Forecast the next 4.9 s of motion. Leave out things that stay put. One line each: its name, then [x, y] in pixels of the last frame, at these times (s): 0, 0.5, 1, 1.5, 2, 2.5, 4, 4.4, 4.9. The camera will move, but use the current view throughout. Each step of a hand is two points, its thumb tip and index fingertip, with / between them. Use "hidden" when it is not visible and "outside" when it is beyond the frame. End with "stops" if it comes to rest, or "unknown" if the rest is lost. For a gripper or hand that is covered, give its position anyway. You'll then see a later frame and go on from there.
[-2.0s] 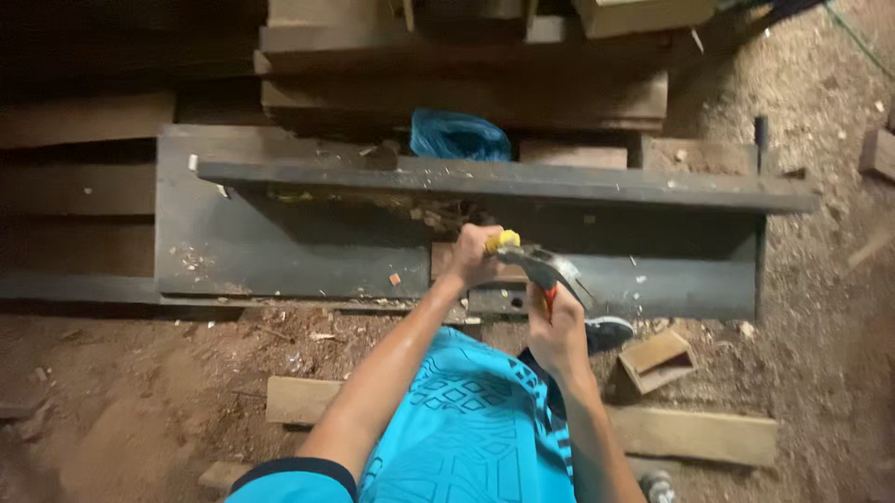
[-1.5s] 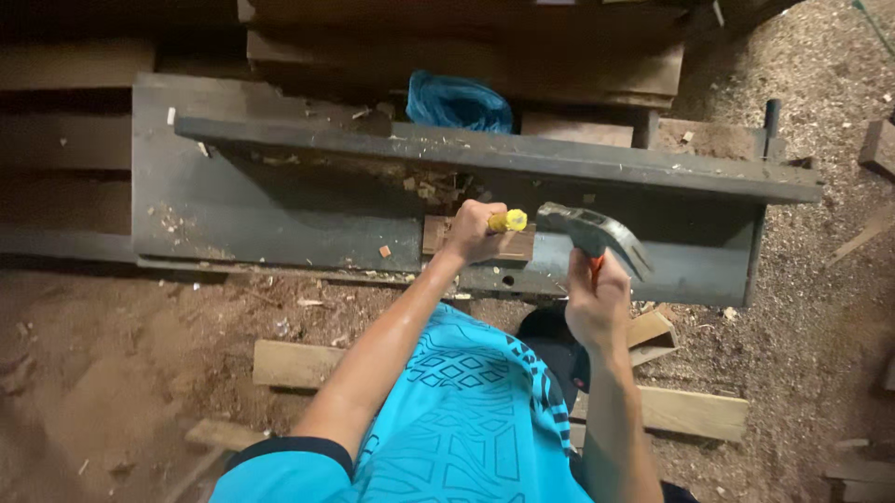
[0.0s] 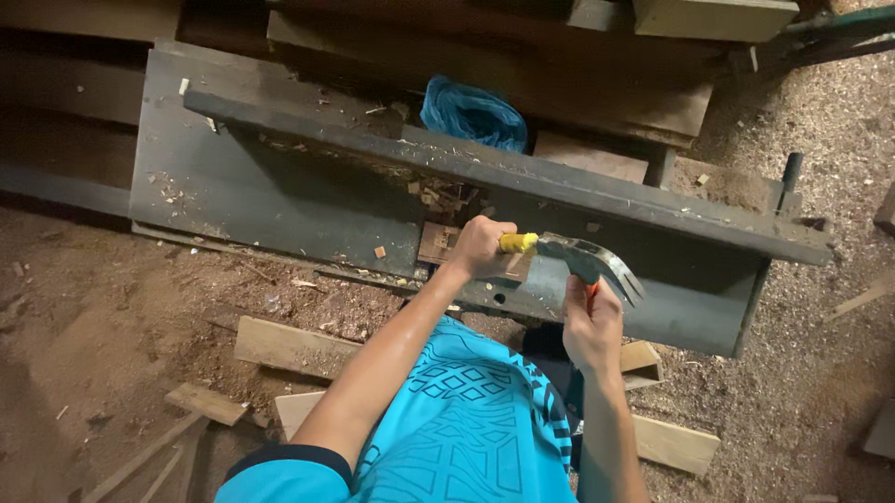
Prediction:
claw hammer with orange and black handle: [590, 282] [597, 276] [592, 280] [586, 278] [584, 281] [618, 293] [606, 287] [579, 282] [605, 290]
right hand: [572, 276]/[570, 298] [580, 276]/[574, 293] [574, 277]/[570, 297] [567, 279]/[564, 298] [566, 278]/[562, 294] [587, 286]/[587, 300] [576, 297]/[581, 305] [572, 288]/[570, 288] [585, 283]/[584, 285]

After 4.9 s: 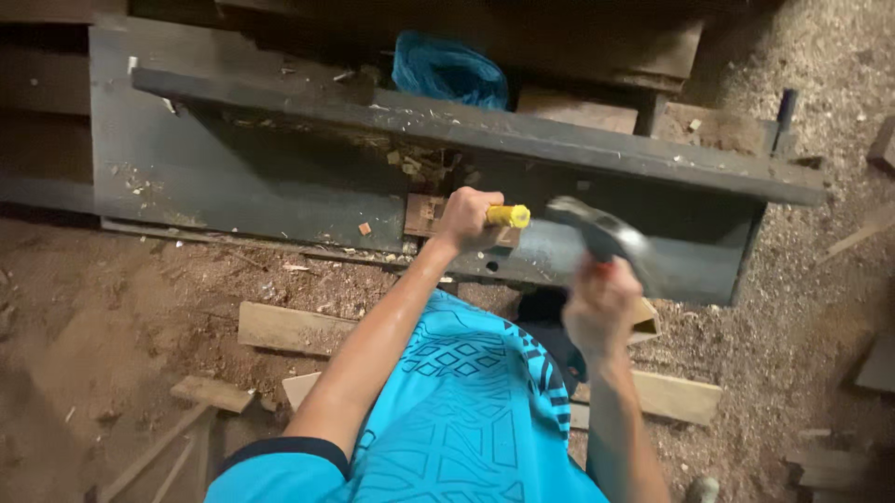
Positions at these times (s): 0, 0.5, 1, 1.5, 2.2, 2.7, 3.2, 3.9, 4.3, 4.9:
claw hammer with orange and black handle: [603, 254] [622, 244] [600, 240] [586, 237] [561, 232] [575, 218] [581, 212] [595, 218] [595, 229] [569, 224]
chisel with yellow handle: [489, 215] [505, 224] [505, 226] [503, 226] [506, 224] [500, 211] [504, 209] [521, 212] [523, 212] [506, 210]
small reddish-brown wooden block: [461, 221] [461, 221] [461, 221] [461, 221] [461, 221] [472, 215] stops
left hand: [510, 216]/[495, 214] [522, 236]/[523, 221] [519, 236]/[518, 223] [517, 234]/[515, 226] [521, 228]/[510, 228] [464, 212]/[458, 189] [441, 228]/[431, 188] stops
right hand: [581, 249]/[581, 251] [601, 241]/[594, 250] [580, 237]/[573, 248] [568, 236]/[563, 253] [527, 236]/[541, 240] [542, 215]/[554, 211] [546, 207]/[560, 202] [567, 211]/[578, 212] [569, 219]/[578, 219] [535, 215]/[543, 213]

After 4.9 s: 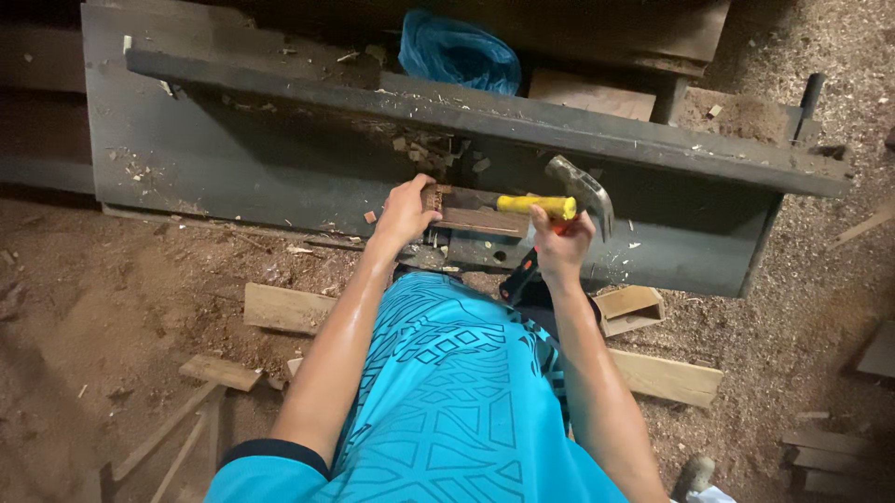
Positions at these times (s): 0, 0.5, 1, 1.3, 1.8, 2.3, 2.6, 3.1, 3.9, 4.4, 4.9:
left hand: [440, 217]/[430, 181] [441, 217]/[430, 180] [440, 205]/[431, 183] [435, 205]/[430, 182] [446, 203]/[426, 199] [441, 201]/[425, 201] [442, 196]/[428, 198] [445, 190]/[425, 200] [445, 200]/[448, 187] stops
right hand: [536, 208]/[544, 206] [556, 201]/[557, 210] [558, 197]/[560, 209] [560, 198]/[559, 206] [552, 199]/[547, 202] [539, 198]/[540, 196] [539, 204]/[540, 201] [534, 201]/[537, 199] [531, 203]/[540, 195] [532, 201]/[539, 193] [531, 197]/[533, 191]

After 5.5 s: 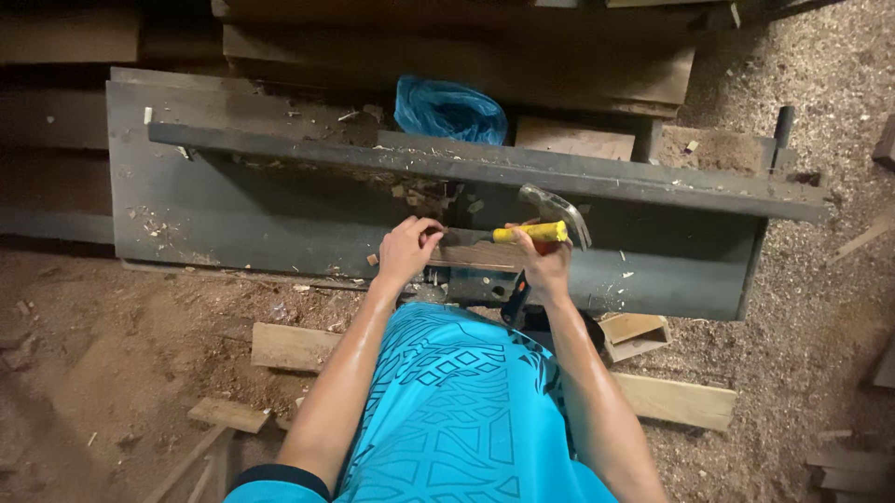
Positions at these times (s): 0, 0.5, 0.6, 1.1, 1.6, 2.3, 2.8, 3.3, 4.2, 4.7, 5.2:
claw hammer with orange and black handle: [543, 239] [535, 246] [535, 241] [518, 241] [562, 254] [574, 250] [576, 270] [619, 279] [614, 283] [579, 273] [627, 282]
chisel with yellow handle: [501, 235] [498, 245] [499, 240] [493, 246] [506, 259] [495, 251] [485, 247] stops
left hand: [440, 237]/[439, 231] [436, 237]/[430, 220] [434, 226]/[425, 208] [500, 256]/[505, 227] [535, 272]/[545, 246] [528, 253]/[518, 257] [518, 230]/[504, 245] [517, 230]/[502, 245] [521, 231]/[506, 244] [519, 232]/[505, 243] [515, 229]/[498, 244]
right hand: [515, 233]/[518, 228] [510, 237]/[514, 232] [505, 241]/[508, 238] [486, 253]/[506, 232] [543, 252]/[546, 242] [569, 249]/[564, 259] [563, 269]/[559, 267] [594, 264]/[590, 282] [590, 273]/[581, 282] [567, 265]/[570, 268] [598, 282]/[588, 291]

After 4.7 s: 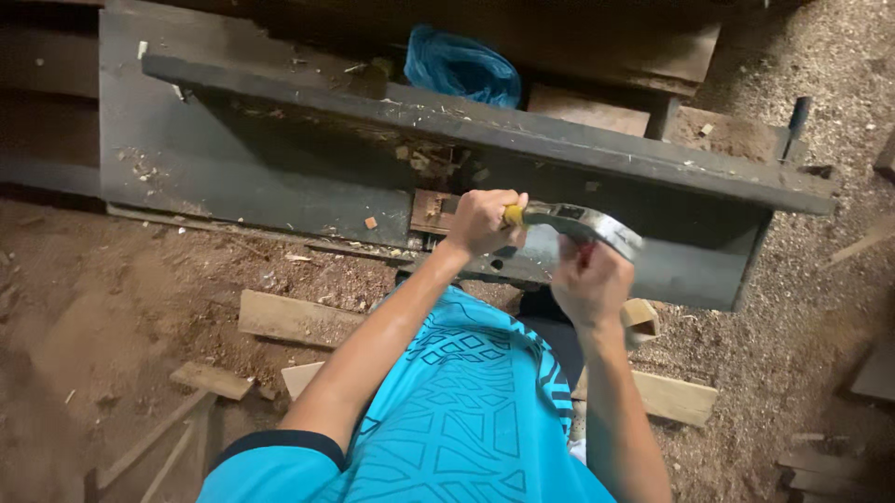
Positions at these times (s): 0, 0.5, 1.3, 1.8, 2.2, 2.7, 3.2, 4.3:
claw hammer with orange and black handle: [583, 246] [632, 254] [574, 246] [632, 256] [643, 261] [582, 247] [649, 265] [584, 247]
right hand: [571, 236]/[574, 240] [603, 253]/[592, 263] [566, 240]/[567, 254] [605, 248]/[597, 255] [606, 248]/[597, 257] [568, 240]/[563, 258] [625, 240]/[612, 245] [579, 245]/[573, 260]

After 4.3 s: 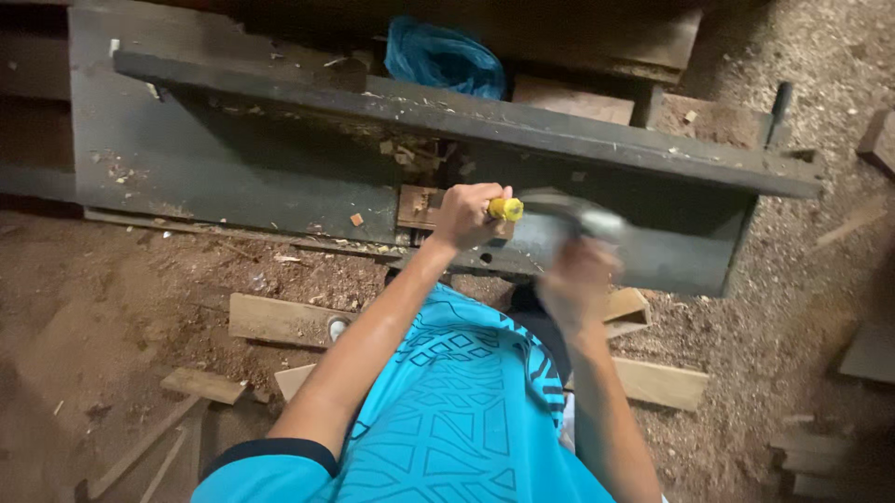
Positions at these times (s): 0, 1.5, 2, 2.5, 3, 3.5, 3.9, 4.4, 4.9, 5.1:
claw hammer with orange and black handle: [580, 242] [570, 242] [607, 239] [585, 246] [564, 248] [596, 266] [584, 240] [574, 240] [628, 257] [583, 239]
right hand: [575, 240]/[569, 256] [577, 240]/[574, 246] [585, 235]/[578, 242] [562, 240]/[555, 249] [547, 242]/[545, 260] [568, 256]/[563, 264] [561, 240]/[556, 249] [559, 242]/[558, 250] [585, 242]/[574, 259] [567, 239]/[565, 244]

